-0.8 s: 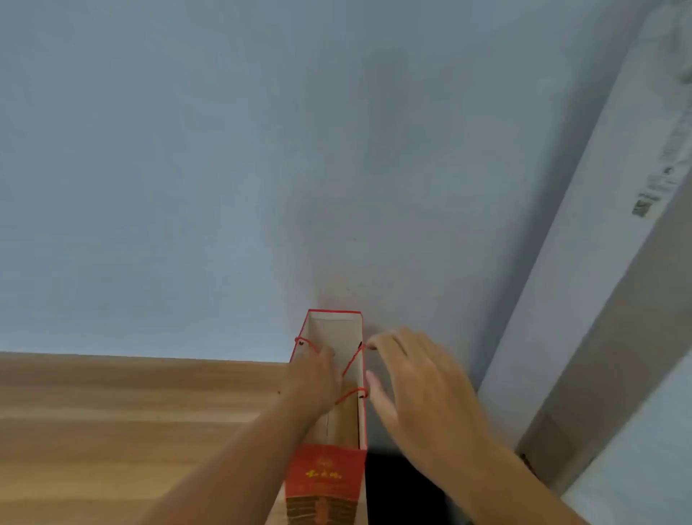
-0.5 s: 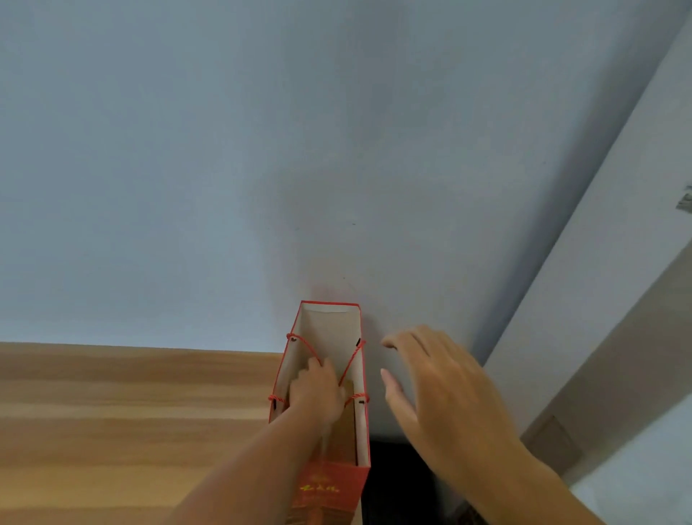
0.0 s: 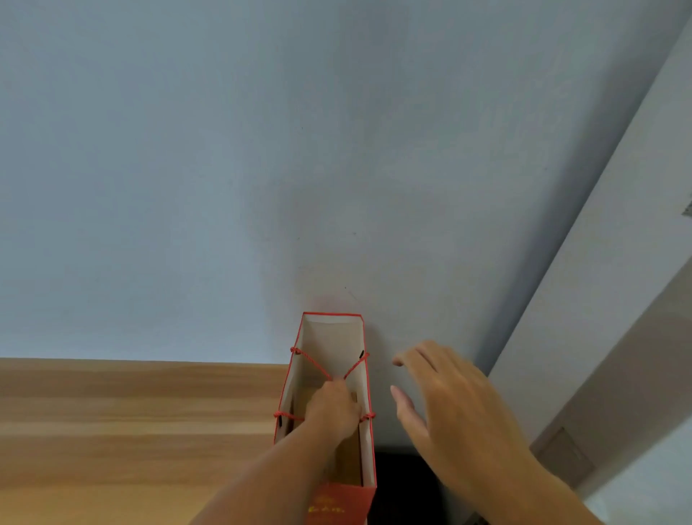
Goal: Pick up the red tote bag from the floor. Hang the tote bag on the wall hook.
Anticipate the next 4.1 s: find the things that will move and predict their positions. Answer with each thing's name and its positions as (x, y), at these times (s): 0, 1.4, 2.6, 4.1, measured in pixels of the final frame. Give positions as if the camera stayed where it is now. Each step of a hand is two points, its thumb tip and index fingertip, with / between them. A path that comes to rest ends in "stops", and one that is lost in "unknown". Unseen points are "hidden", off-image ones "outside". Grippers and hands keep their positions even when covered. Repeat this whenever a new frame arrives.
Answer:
red paper tote bag with rope handles: (330, 433) outside hidden outside
left hand: (350, 402)/(345, 397) outside unknown
right hand: (395, 401)/(397, 377) outside/(29, 485) unknown

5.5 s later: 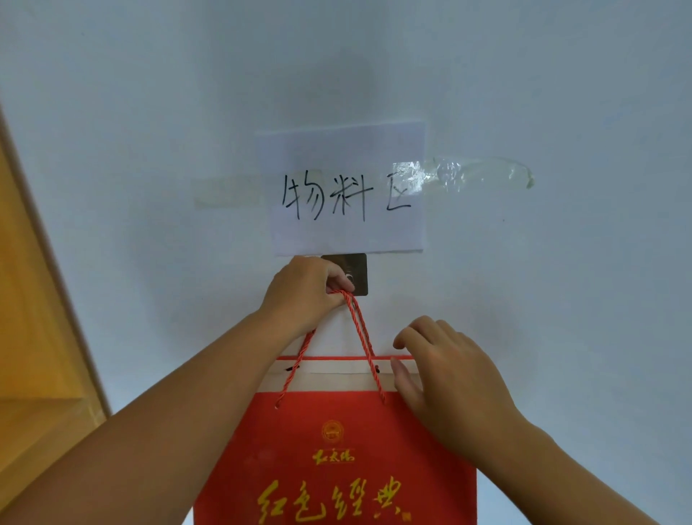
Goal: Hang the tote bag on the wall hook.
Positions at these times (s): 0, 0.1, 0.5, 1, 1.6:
red paper tote bag with rope handles: (337, 449) (341, 451) (346, 449) (359, 453) (346, 460)
left hand: (346, 296)/(353, 287) (352, 298)/(356, 290) (349, 291)/(358, 285) (354, 303)/(361, 294) (340, 310)/(352, 299)
right hand: (393, 366)/(396, 354) (393, 368)/(396, 357) (400, 375)/(402, 364) (423, 376)/(426, 365) (416, 380)/(419, 366)

